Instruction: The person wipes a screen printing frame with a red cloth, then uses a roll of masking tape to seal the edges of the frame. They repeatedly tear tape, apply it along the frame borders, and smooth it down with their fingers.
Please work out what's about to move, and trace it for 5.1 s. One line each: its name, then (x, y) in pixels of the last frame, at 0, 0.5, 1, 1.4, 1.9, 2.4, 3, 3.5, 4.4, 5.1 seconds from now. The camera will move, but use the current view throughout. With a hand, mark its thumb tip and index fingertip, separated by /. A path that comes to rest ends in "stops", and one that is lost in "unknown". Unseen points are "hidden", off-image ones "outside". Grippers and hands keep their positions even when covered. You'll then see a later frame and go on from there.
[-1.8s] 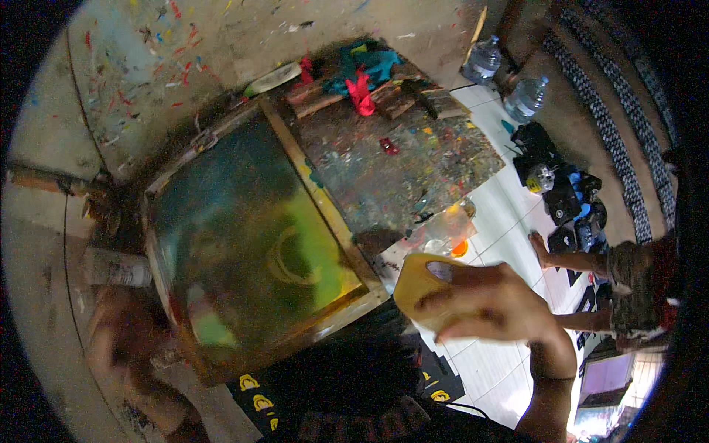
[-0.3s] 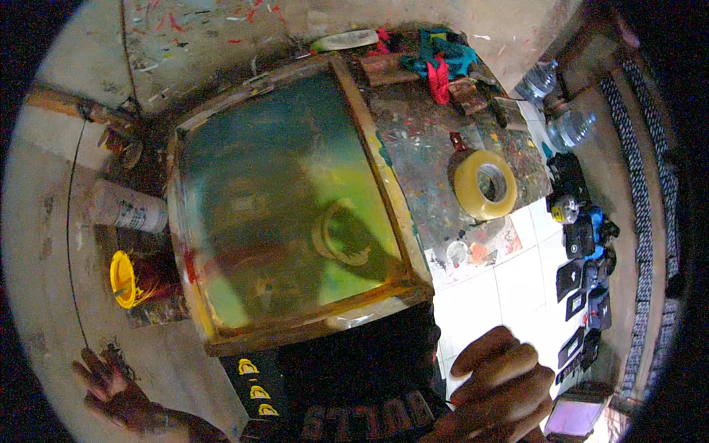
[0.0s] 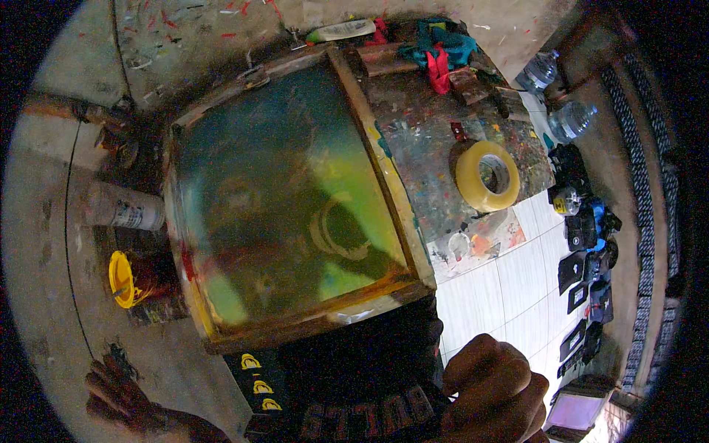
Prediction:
roll of clear yellowish tape: (487, 176) (487, 176) (487, 176) (487, 176) (487, 176) (487, 176) (485, 183) (477, 301) (481, 305) (482, 172)
strip of clear tape: hidden (274, 201) (284, 192) (279, 190) (282, 180) hidden hidden hidden hidden hidden
left hand: (87, 372)/(81, 366) (223, 223)/(220, 219) (240, 218)/(224, 210) (235, 218)/(220, 208) (271, 220)/(263, 193) (367, 183)/(369, 144) (460, 171)/(458, 165) (302, 186)/(292, 184) (98, 442)/(90, 427) (107, 429)/(96, 414)
right hand: outside (336, 172)/(334, 174) (343, 175)/(346, 174) (341, 177)/(345, 173) (305, 199)/(312, 169) (466, 213)/(475, 194) (474, 221)/(489, 195) (475, 315)/(464, 277) (486, 344)/(488, 316) (462, 213)/(477, 176)

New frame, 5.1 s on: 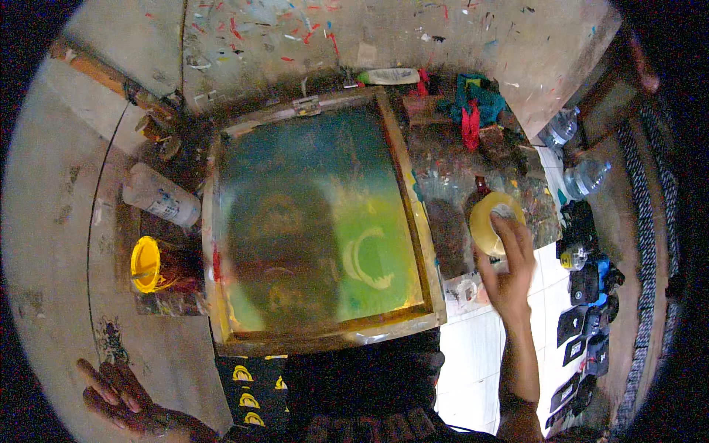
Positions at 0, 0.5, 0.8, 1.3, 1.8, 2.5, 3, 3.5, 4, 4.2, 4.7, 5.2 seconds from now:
strip of clear tape: hidden hidden (293, 245) (312, 202) (313, 203) (315, 197) (314, 203) (312, 199) (317, 209) (316, 210) (318, 217) (319, 220)
left hand: (99, 401)/(91, 383) (109, 352)/(108, 346) (206, 265)/(202, 264) (264, 217)/(255, 210) (272, 222)/(257, 204) (274, 206)/(271, 203) (270, 212)/(270, 212) (277, 212)/(273, 199) (281, 225)/(281, 222) (282, 224)/(282, 223) (285, 229)/(286, 225) (279, 238)/(288, 230)
right hand: (478, 256)/(494, 225) outside (380, 238)/(379, 243) (366, 197)/(366, 198) (363, 198)/(368, 199) (359, 191)/(367, 181) (355, 190)/(356, 183) (359, 194)/(355, 185) (356, 206)/(351, 204) (361, 209)/(353, 206) (361, 214)/(352, 212) (365, 226)/(356, 222)

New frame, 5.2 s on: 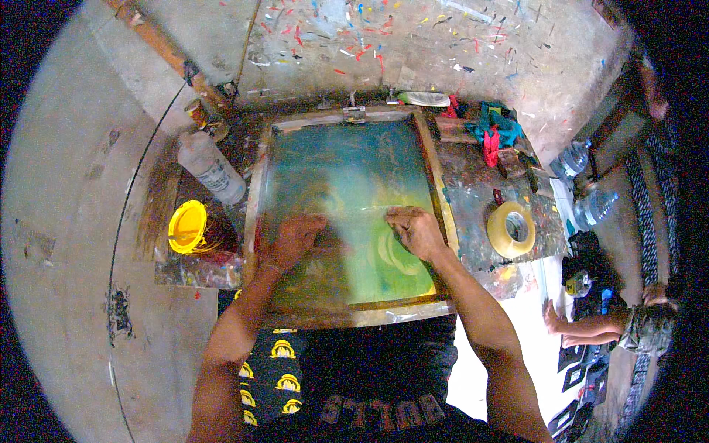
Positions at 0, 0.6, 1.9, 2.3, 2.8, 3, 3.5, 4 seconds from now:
strip of clear tape: (356, 215) (359, 237) (353, 212) stops
left hand: (316, 228)/(324, 222) (314, 255)/(325, 244) (305, 215)/(304, 210) (309, 223)/(312, 216) (311, 224)/(307, 221) (312, 222)/(308, 217) (318, 222)/(316, 216) (337, 222)/(334, 221)
right hand: (396, 224)/(389, 219) (401, 249)/(391, 241) (402, 203)/(403, 201) (396, 221)/(395, 209) (395, 215)/(397, 210) (394, 216)/(396, 212) (395, 215)/(397, 211) (378, 217)/(379, 216)

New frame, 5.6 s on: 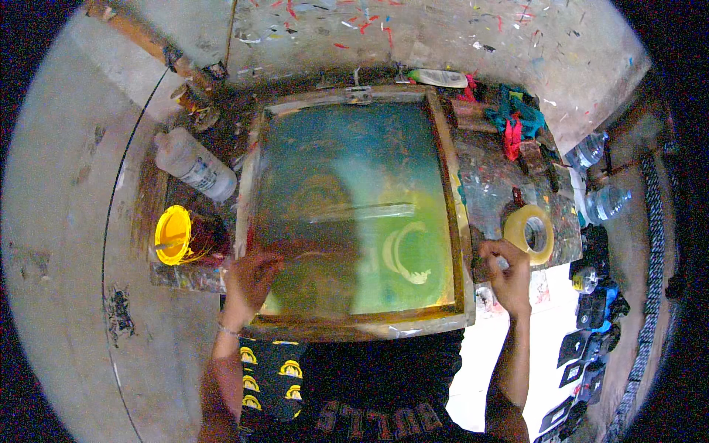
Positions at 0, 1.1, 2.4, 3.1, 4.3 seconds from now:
left hand: (276, 262)/(274, 255) (339, 350)/(338, 320) (362, 280)/(362, 251) (312, 345)/(314, 322) (328, 358)/(332, 337)
right hand: (488, 254)/(484, 247) (378, 341)/(372, 317) (438, 315)/(433, 300) (527, 219)/(525, 214) (425, 230)/(408, 216)

